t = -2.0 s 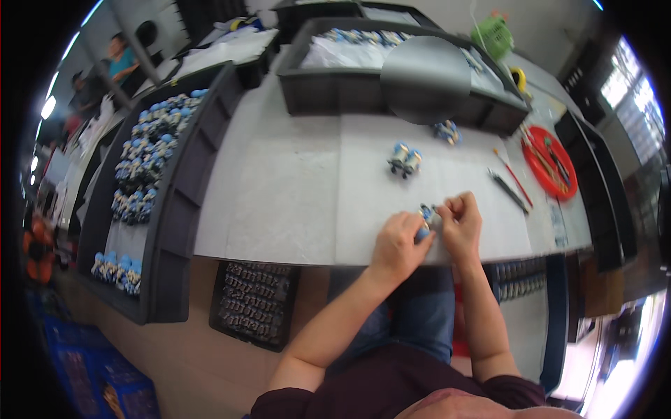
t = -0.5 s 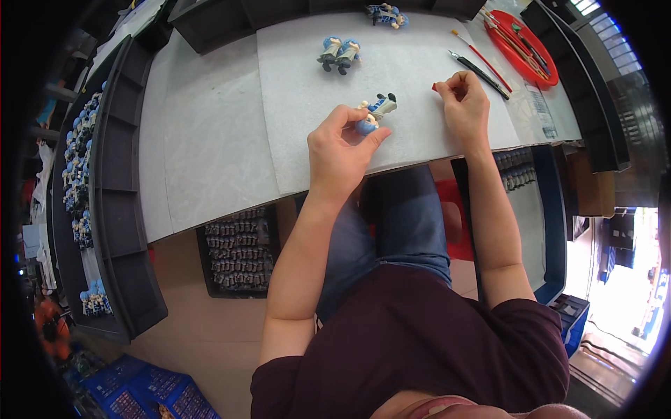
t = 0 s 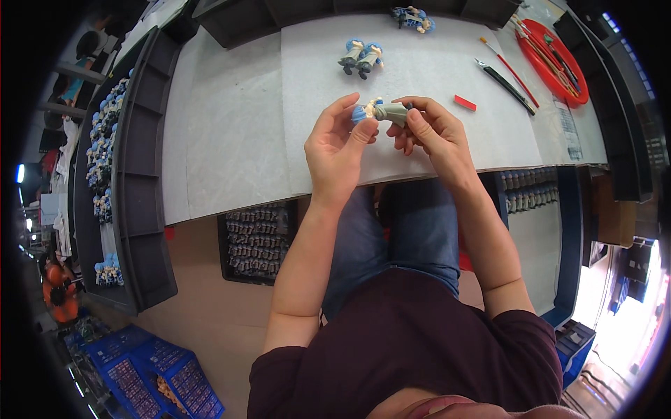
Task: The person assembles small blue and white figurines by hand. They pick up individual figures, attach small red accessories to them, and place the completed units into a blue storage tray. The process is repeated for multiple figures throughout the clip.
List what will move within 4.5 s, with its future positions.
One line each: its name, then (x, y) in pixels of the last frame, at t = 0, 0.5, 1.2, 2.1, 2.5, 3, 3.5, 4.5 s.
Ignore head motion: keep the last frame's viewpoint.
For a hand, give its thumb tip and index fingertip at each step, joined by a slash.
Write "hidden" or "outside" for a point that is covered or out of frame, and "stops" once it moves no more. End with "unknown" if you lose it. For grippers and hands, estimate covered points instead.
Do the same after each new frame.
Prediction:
blue-haired figurine: (380, 112) (373, 116) (378, 119) (383, 125) (378, 122) (374, 122) (363, 123) (388, 126)
left hand: (373, 119)/(363, 99) (353, 113)/(351, 94) (361, 116)/(356, 95) (360, 107)/(365, 96) (358, 107)/(361, 97) (359, 123)/(351, 94) (347, 125)/(345, 97) (388, 136)/(379, 116)
right hand: (409, 109)/(395, 104) (400, 124)/(387, 117) (390, 141)/(389, 106) (384, 154)/(391, 108) (389, 148)/(395, 106) (407, 139)/(398, 104) (384, 133)/(379, 117) (469, 102)/(461, 94)

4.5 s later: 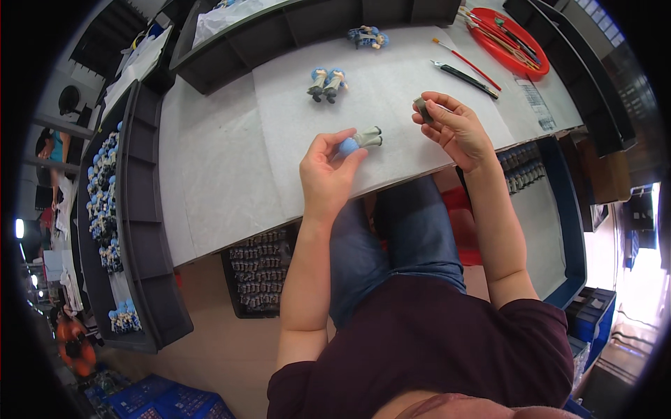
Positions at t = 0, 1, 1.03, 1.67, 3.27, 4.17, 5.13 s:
blue-haired figurine: (361, 141) (366, 144) (366, 144) (481, 141) hidden hidden hidden
blue-haired figurine: (370, 40) (370, 40) (370, 40) (370, 40) (370, 40) (365, 35) (349, 131)
small red block: (424, 109) (412, 105) stops
left hand: (363, 151)/(351, 134) (371, 154)/(360, 141) (370, 154)/(359, 140) (341, 150)/(337, 129) (332, 154)/(330, 143) (363, 147)/(363, 137) (342, 139)/(333, 114)
right hand: (429, 103)/(422, 97) (410, 106)/(406, 92) (407, 104)/(404, 91) (485, 152)/(489, 130) (519, 203)/(520, 197) (355, 51)/(351, 24) (363, 140)/(359, 118)

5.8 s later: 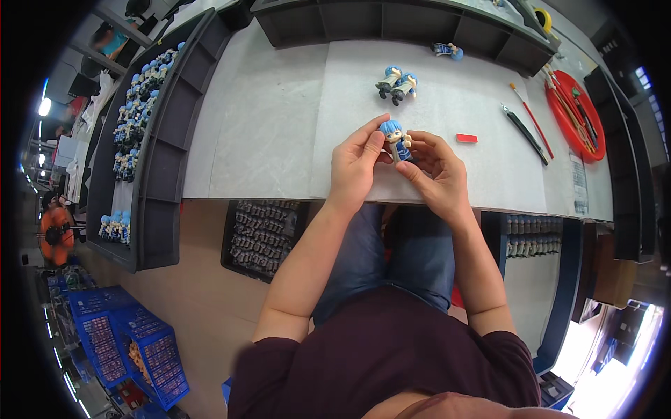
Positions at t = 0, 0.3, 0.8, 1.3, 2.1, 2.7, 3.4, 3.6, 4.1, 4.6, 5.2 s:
blue-haired figurine: (398, 144) (395, 143) (404, 147) (402, 140) (404, 143) (413, 160) (412, 158) (409, 166) (410, 161) stops
small red block: (467, 138) (467, 138) (467, 138) (467, 138) (467, 138) (476, 138) (444, 141) (442, 143) (439, 147) (456, 126) (452, 135)
left hand: (378, 130)/(388, 117) (373, 128)/(385, 117) (383, 134)/(393, 122) (386, 142)/(388, 120) (399, 155)/(388, 130) (414, 168)/(407, 146) (416, 170)/(411, 151) stops
right hand: (398, 165)/(408, 133) (395, 172)/(406, 133) (400, 168)/(411, 134) (403, 163)/(416, 128) (418, 164)/(425, 127) (485, 138)/(476, 127) (443, 137)/(442, 128) (430, 144)/(426, 133) (430, 141)/(435, 134) (457, 125)/(463, 122) (449, 132)/(457, 126)

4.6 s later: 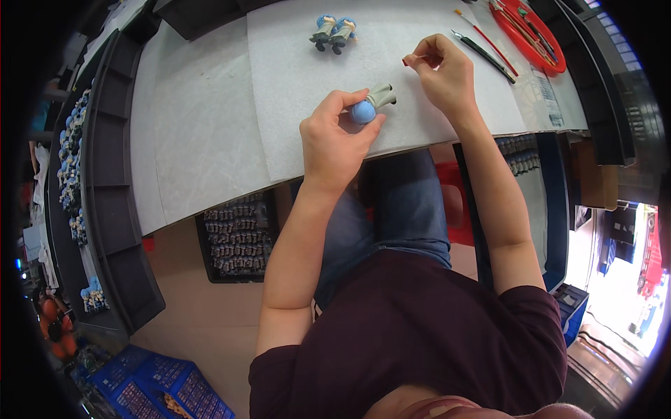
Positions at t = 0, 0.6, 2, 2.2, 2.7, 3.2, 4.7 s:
blue-haired figurine: (373, 103) (377, 103) (492, 199) (489, 197) hidden hidden hidden
blue-haired figurine: outside outside outside outside outside outside (353, 97)
left hand: (379, 116)/(364, 96) (376, 119)/(366, 99) (337, 110)/(331, 85) (336, 109)/(329, 86) (356, 116)/(354, 93) (369, 115)/(370, 95) (328, 85)/(336, 71)
right hand: (411, 60)/(417, 55) (404, 68)/(412, 61) (484, 204)/(486, 200) (482, 203)/(483, 199) (520, 183)/(524, 176) (367, 33)/(354, 3) (361, 125)/(365, 86)

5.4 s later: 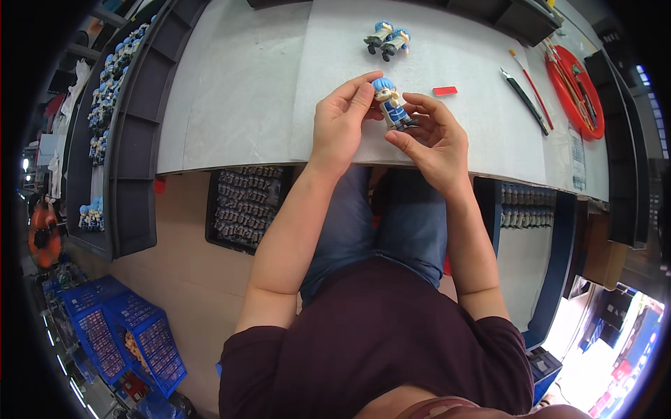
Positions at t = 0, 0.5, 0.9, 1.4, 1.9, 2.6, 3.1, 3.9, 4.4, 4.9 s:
blue-haired figurine: (393, 105) (395, 103) (391, 106) (396, 103) (387, 101) (554, 210) (491, 242) hidden hidden hidden
blue-haired figurine: (395, 44) (395, 44) (395, 44) (395, 44) (395, 44) (395, 44) (395, 44) (395, 44) (406, 64) (380, 93)
left hand: (367, 83)/(382, 75) (373, 84)/(384, 74) (377, 92)/(380, 75) (382, 99)/(382, 75) (374, 100)/(378, 73) (364, 104)/(369, 82) (357, 101)/(364, 83) (391, 116)/(399, 103) (379, 89)/(381, 67) (356, 79)/(370, 69)
right hand: (389, 135)/(403, 96) (391, 134)/(405, 96) (393, 133)/(406, 95) (397, 128)/(417, 92) (397, 125)/(413, 93) (547, 215)/(556, 212) (490, 246)/(496, 243) (449, 86)/(446, 62) (421, 63)/(423, 41) (380, 121)/(389, 93)

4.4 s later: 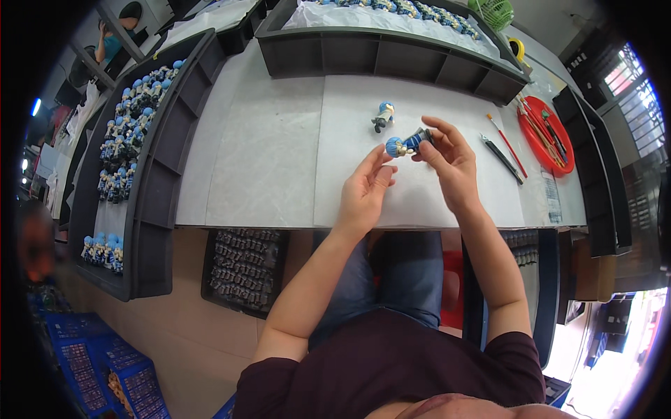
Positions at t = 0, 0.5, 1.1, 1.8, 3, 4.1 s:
blue-haired figurine: (409, 144) (387, 168) (391, 173) (391, 168) (394, 172) (488, 289)
left hand: (387, 165)/(387, 145) (369, 157)/(379, 147) (370, 157)/(380, 149) (374, 167)/(374, 145) (384, 177)/(376, 147) (360, 167)/(362, 150)
right hand: (421, 143)/(422, 123) (389, 192)/(394, 167) (397, 186)/(406, 162) (399, 187)/(407, 160) (398, 186)/(407, 162) (489, 290)/(491, 293)

